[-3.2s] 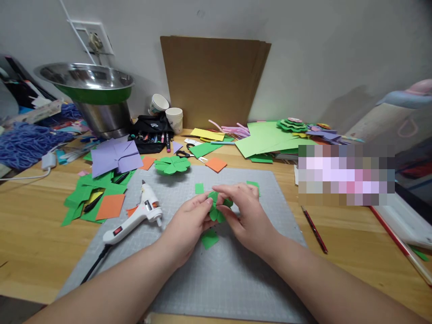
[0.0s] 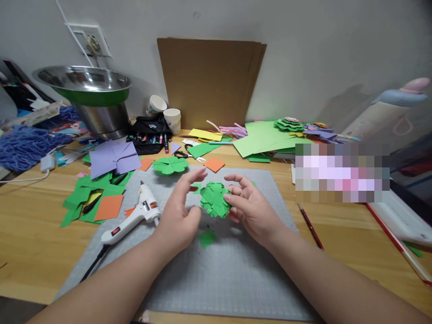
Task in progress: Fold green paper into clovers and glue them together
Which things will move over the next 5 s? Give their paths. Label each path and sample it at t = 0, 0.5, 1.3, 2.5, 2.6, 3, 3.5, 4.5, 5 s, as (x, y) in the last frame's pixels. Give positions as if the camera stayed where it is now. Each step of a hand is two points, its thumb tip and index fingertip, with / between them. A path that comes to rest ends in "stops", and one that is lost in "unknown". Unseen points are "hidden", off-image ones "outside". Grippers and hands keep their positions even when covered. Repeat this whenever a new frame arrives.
small green paper clover: (215, 200) (209, 199) (209, 201) (246, 170) (248, 170) (256, 181) stops
large green paper clover: (170, 166) (170, 166) (170, 166) (170, 166) (170, 166) (170, 166) (170, 166) (176, 167) (175, 142)
left hand: (202, 204)/(207, 173) (215, 196)/(218, 199) (217, 199)/(219, 201) (194, 180)/(194, 182) (199, 182)/(194, 191) (210, 191)/(207, 197) (185, 179)/(173, 184) (174, 174)/(181, 166) (178, 149)/(179, 147)
right hand: (223, 194)/(226, 180) (222, 191)/(223, 181) (222, 193)/(223, 180) (253, 169)/(261, 164) (252, 168)/(261, 162) (253, 165)/(262, 154) (234, 194)/(227, 198) (353, 132)/(337, 129) unknown

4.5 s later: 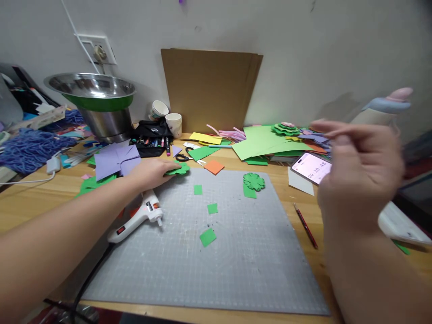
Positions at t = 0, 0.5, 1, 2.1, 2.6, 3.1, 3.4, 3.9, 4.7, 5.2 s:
large green paper clover: (178, 169) (179, 146) (218, 204) (223, 201) (227, 196) (222, 192) (215, 201) (216, 209) (215, 211) (205, 206)
left hand: (176, 176)/(183, 168) (181, 152)/(182, 150) (218, 193)/(226, 196) (214, 184)/(217, 192) (220, 199)/(209, 186) (202, 184)/(206, 180) (216, 193)/(208, 179) (219, 194)/(213, 187) (219, 194)/(210, 186) (206, 188)/(199, 176)

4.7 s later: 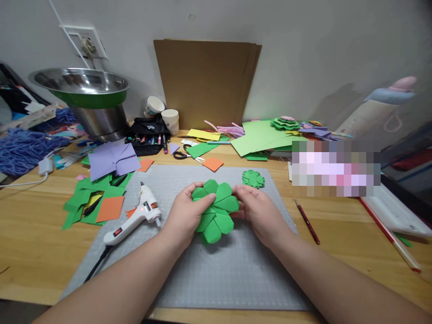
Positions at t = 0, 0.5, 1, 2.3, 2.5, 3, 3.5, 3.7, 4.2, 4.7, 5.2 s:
large green paper clover: (215, 210) (204, 206) (199, 184) stops
left hand: (218, 192)/(209, 184) (205, 186)/(197, 174) (209, 194)/(213, 198) (203, 190)/(208, 198) (200, 185)/(203, 191) (227, 207)/(228, 215) (225, 204)/(228, 206) (223, 198)/(220, 210) (228, 202)/(235, 207) (212, 189)/(235, 189) (200, 183)/(226, 179)
right hand: (234, 184)/(230, 193) (249, 178)/(232, 190) (245, 187)/(215, 200) (248, 199)/(207, 203) (246, 197)/(207, 202) (229, 199)/(220, 207) (225, 204)/(229, 221) (227, 203)/(228, 217) (233, 209)/(230, 199) (238, 198)/(237, 192) (245, 186)/(243, 196)

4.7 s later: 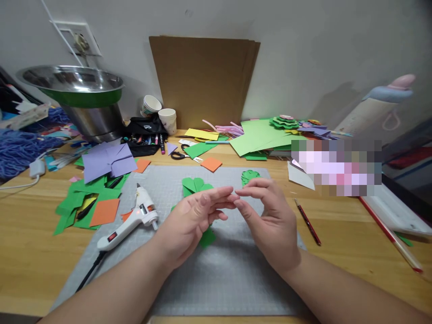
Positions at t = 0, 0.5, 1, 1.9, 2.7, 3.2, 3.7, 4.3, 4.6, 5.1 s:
left hand: (211, 192)/(234, 190) (198, 184)/(226, 180) (198, 180)/(243, 199) (225, 205)/(230, 205) (226, 204)/(227, 204) (210, 190)/(210, 200) (252, 275)/(267, 277) (253, 248)/(247, 275) (245, 250)/(239, 264) (250, 253)/(236, 246)
right hand: (238, 199)/(237, 193) (245, 187)/(243, 197) (245, 199)/(243, 198) (236, 199)/(235, 211) (238, 213)/(237, 217) (255, 191)/(218, 205) (273, 173)/(227, 176) (258, 243)/(241, 230) (245, 254)/(242, 252) (238, 246)/(240, 252)

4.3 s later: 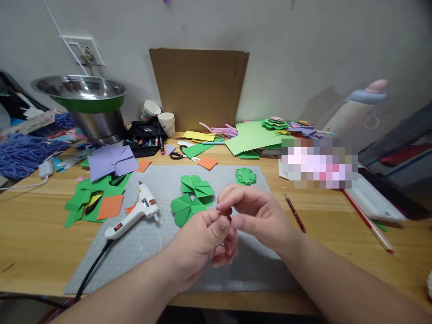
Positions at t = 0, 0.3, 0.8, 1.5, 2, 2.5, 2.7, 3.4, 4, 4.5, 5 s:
large green paper clover: (196, 191) (196, 191) (196, 191) (196, 191) (199, 186) (212, 183) (210, 184) (211, 185) (214, 190) (214, 191) (172, 159)
left hand: (231, 216)/(231, 244) (226, 219)/(226, 237) (232, 225)/(224, 226) (184, 190)/(180, 183) (198, 177)/(195, 171) (210, 176)/(209, 168) (208, 175)/(205, 170) (212, 179)/(213, 176) (215, 183)/(213, 181) (217, 185)/(212, 183) (176, 157)/(169, 155)
right hand: (236, 214)/(224, 206) (227, 223)/(223, 220) (222, 219)/(225, 226) (209, 248)/(218, 257) (212, 185)/(216, 181) (225, 179)/(224, 180) (227, 177)/(226, 178) (225, 181)/(225, 180) (223, 182)/(223, 183) (222, 185)/(225, 189) (214, 192)/(213, 189)

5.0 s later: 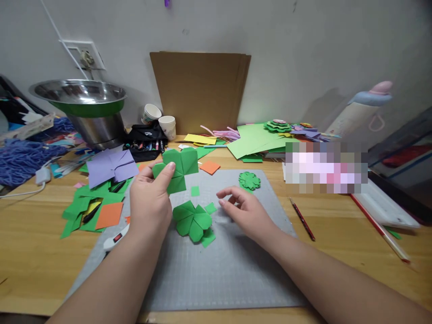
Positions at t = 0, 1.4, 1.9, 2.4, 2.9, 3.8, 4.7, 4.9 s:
large green paper clover: (177, 168) (208, 197) (201, 184) (217, 192) (217, 193) (222, 201) (183, 171) (192, 175)
folded green paper heart: (198, 225) (215, 214) (214, 211) stops
left hand: (179, 164)/(172, 162) (208, 190)/(207, 189) (203, 177)/(200, 176) (213, 181)/(205, 179) (215, 183)/(206, 181) (222, 193)/(217, 188) (193, 170)/(188, 165) (199, 172)/(193, 168)
right hand: (219, 199)/(217, 196) (232, 197)/(231, 190) (231, 193)/(231, 179) (232, 190)/(238, 187) (232, 189)/(236, 184) (228, 193)/(227, 193) (228, 192)/(230, 192) (208, 214)/(212, 191)

